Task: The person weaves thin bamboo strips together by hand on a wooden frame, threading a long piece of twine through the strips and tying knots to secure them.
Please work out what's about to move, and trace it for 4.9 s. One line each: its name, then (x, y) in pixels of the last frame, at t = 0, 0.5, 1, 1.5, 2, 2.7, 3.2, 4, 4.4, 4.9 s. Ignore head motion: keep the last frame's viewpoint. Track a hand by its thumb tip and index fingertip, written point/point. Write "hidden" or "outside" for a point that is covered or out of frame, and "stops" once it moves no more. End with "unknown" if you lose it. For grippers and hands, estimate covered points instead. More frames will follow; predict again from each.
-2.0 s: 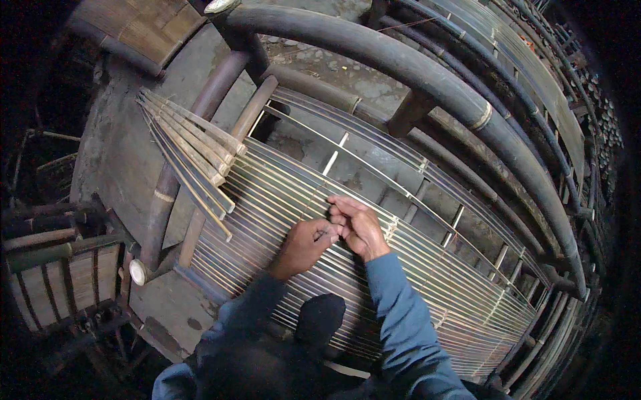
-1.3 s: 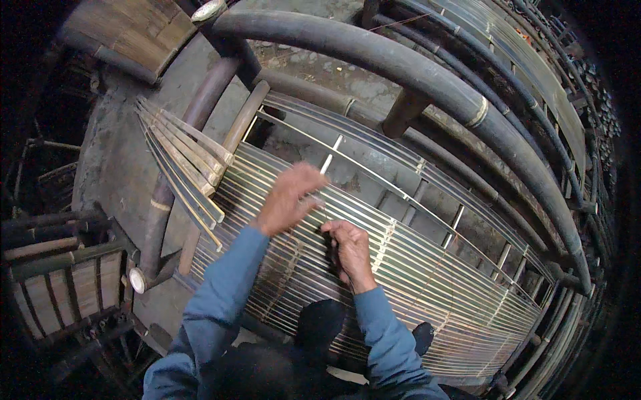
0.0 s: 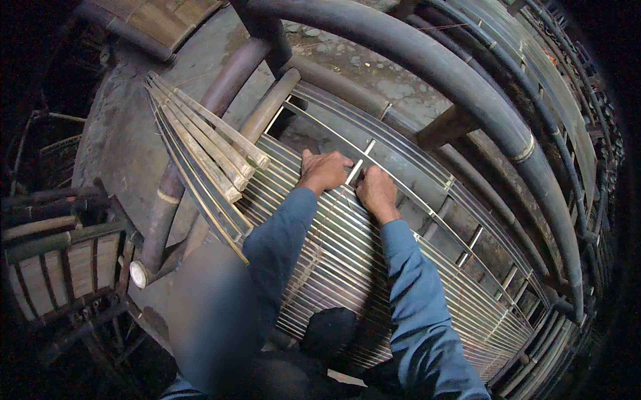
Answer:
thin reddish twine: (350, 184) (347, 179) (452, 264) (427, 278) (429, 240) (374, 177) (347, 183) (433, 256) (401, 275) (429, 263)
long thin bamboo strip: (433, 213) (433, 213) (433, 213) (433, 213) (421, 226) (430, 237) (417, 230) stops
left hand: (339, 175)/(346, 168) (347, 168)/(348, 168) (348, 171)/(347, 173) (372, 230)/(367, 228) (349, 170)/(339, 168) (347, 168)/(344, 167) (343, 165)/(342, 165) (344, 169)/(341, 169) (363, 239)/(350, 237) (369, 185)/(373, 162)
right hand: (360, 180)/(364, 181) (358, 177)/(351, 174) (537, 316)/(525, 315) (537, 338)/(525, 336) (523, 303)/(519, 289) (388, 181)/(393, 180) (368, 175)/(366, 177) (522, 355)/(504, 353) (499, 343)/(483, 336) (511, 317)/(494, 316)

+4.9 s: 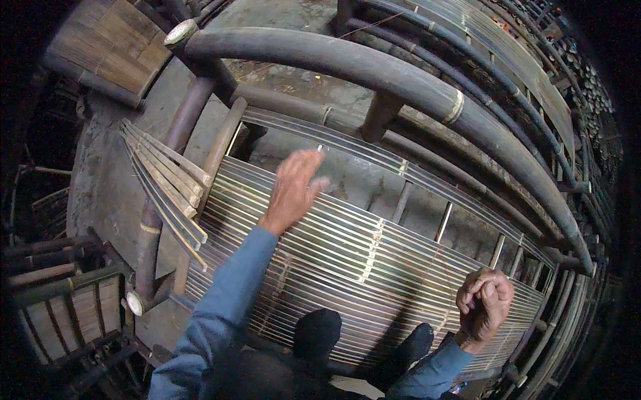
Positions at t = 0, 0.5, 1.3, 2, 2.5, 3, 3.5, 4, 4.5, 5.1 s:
thin reddish twine: (386, 245) (384, 228) (321, 179) (307, 176) (364, 218) (374, 258) (426, 247) (381, 194) (379, 182) (313, 176)
long thin bamboo strip: (401, 173) (387, 210) (382, 211) (383, 213) (384, 214) (384, 214) (384, 214) hidden hidden hidden
long thin bamboo strip: hidden (402, 167) (402, 167) (402, 167) (402, 167) (402, 167) (402, 167) (394, 198) (384, 207) (388, 208)
left hand: (323, 185)/(323, 163) (296, 182)/(292, 166) (302, 167)/(302, 163) (302, 167)/(299, 169) (304, 172)/(302, 178) (337, 235)/(318, 238) (314, 154)/(304, 125) (299, 168)/(292, 156) (301, 169)/(294, 170) (305, 166)/(305, 167)
right hand: (492, 284)/(474, 287) (480, 263)/(464, 256) (328, 174)/(335, 173) (313, 170)/(310, 174) (468, 300)/(451, 304) (474, 302)/(460, 310) (545, 282)/(536, 285) (463, 216)/(462, 192) (397, 195)/(394, 179) (321, 169)/(324, 170)

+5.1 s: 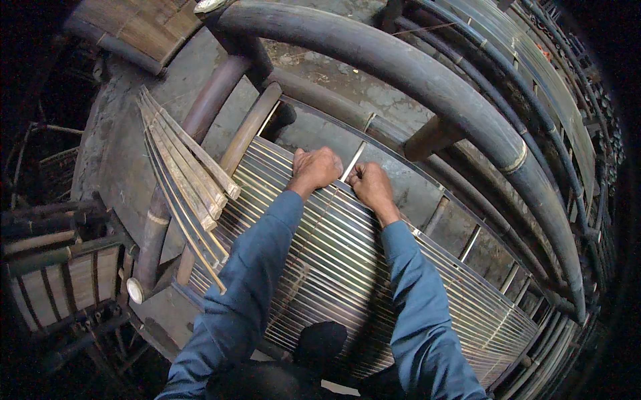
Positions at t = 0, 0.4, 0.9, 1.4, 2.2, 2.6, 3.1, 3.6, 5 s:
thin reddish twine: (343, 182) (337, 181) (359, 261) (401, 315) (382, 178) (357, 159) (346, 170) (345, 210) (356, 226)
long thin bamboo strip: (442, 188) (442, 188) (442, 188) (442, 188) (390, 167) (432, 210) stops
left hand: (335, 171)/(335, 171) (340, 167)/(339, 167) (340, 173)/(340, 178) (362, 251)/(350, 245) (350, 152)/(344, 136) (341, 154)/(349, 144) (348, 156)/(347, 150) (338, 224)/(343, 224) (455, 313)/(447, 307)
right hand: (352, 177)/(354, 177) (351, 174)/(345, 177) (411, 370)/(405, 369) (439, 378)/(437, 372) (416, 209)/(411, 190) (375, 163)/(379, 161) (366, 159)/(358, 154) (342, 261)/(344, 261) (464, 314)/(464, 314)

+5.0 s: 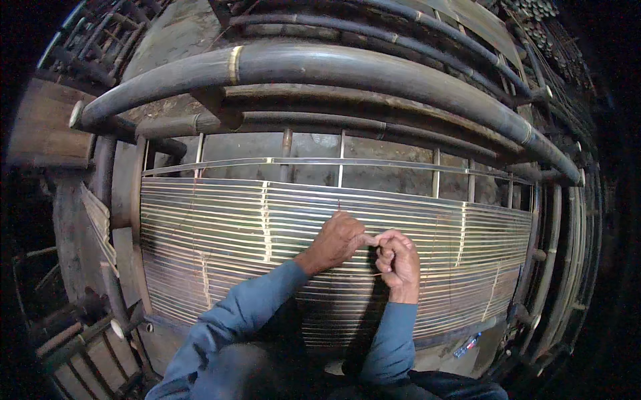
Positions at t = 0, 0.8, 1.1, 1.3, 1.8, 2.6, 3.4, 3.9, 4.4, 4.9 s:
thin reddish twine: (346, 218) (362, 205) (357, 196) (346, 196) (344, 203) (348, 205) (381, 236) (350, 180) (339, 182) (338, 185)
long thin bamboo strip: (325, 187) (331, 179) (327, 172) (331, 174) (325, 178) (325, 178) (325, 178) (336, 183) stops
left hand: (369, 240)/(359, 238) (332, 186)/(326, 180) (330, 177)/(322, 168) (330, 178)/(323, 173) (336, 189)/(331, 192) (333, 189)/(333, 191) (331, 198)/(329, 192) (330, 174)/(328, 171) (332, 176)/(333, 166) (332, 175)/(332, 173)
right hand: (383, 237)/(381, 237) (373, 216)/(367, 202) (370, 191)/(373, 189) (358, 186)/(360, 188) (356, 188)/(358, 190) (350, 197)/(341, 189) (469, 256)/(456, 270) (375, 187)/(367, 170) (352, 169)/(352, 169) (347, 179)/(340, 173)

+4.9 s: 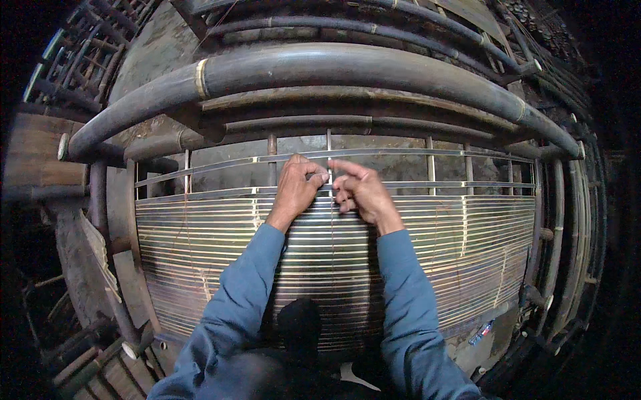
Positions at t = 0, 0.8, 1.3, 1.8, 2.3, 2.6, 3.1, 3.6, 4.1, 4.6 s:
thin reddish twine: (332, 186) (334, 219) stops
thin reddish twine: (437, 220) (437, 220) (444, 213) (461, 241) (470, 255) (486, 229) (434, 196) (422, 198) (428, 201) (484, 211)
left hand: (325, 177)/(324, 175) (327, 272)/(322, 273) (213, 254)/(211, 249) (439, 241)/(445, 215) (467, 252)/(457, 247) (423, 203)/(425, 191) (421, 187)/(425, 178) (416, 189)/(410, 192) (429, 194)/(426, 196) (428, 193)/(425, 192)
right hand: (340, 179)/(332, 174) (479, 263)/(481, 262) (448, 217)/(451, 219) (481, 263)/(478, 262) (497, 275)/(494, 276) (528, 246)/(523, 249) (449, 189)/(448, 190) (431, 188)/(434, 189) (433, 201)/(426, 196) (553, 240)/(545, 248)

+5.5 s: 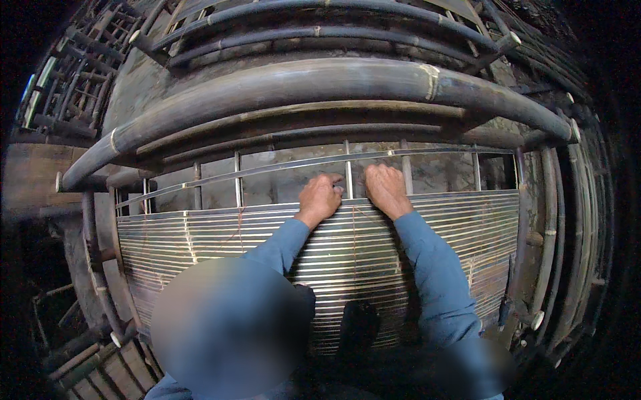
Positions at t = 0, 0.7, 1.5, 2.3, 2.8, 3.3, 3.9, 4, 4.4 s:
thin reddish twine: (358, 193) (355, 200) (354, 250) (400, 233) (434, 220) hidden hidden hidden hidden
thin reddish twine: hidden hidden (479, 252) (481, 211) (491, 219) (490, 223) (496, 200) (489, 195) (477, 201)
long thin bamboo strip: (250, 206) (258, 206) (293, 197) (293, 197) (293, 197) (293, 197) (389, 193) (387, 193) (377, 193)
left hand: (341, 190)/(341, 181) (350, 195)/(350, 195) (367, 300)/(365, 296) (396, 223)/(399, 210) (496, 219)/(495, 206) (490, 235)/(484, 234) (467, 188)/(462, 178) (467, 188)/(462, 179) (462, 186)/(455, 183)
right hand: (371, 179)/(372, 176) (357, 202)/(357, 203) (474, 278)/(468, 278) (485, 209)/(488, 211) (491, 225)/(488, 225) (492, 242)/(489, 244) (503, 208)/(499, 204) (494, 201)/(490, 193) (478, 189)/(478, 191)

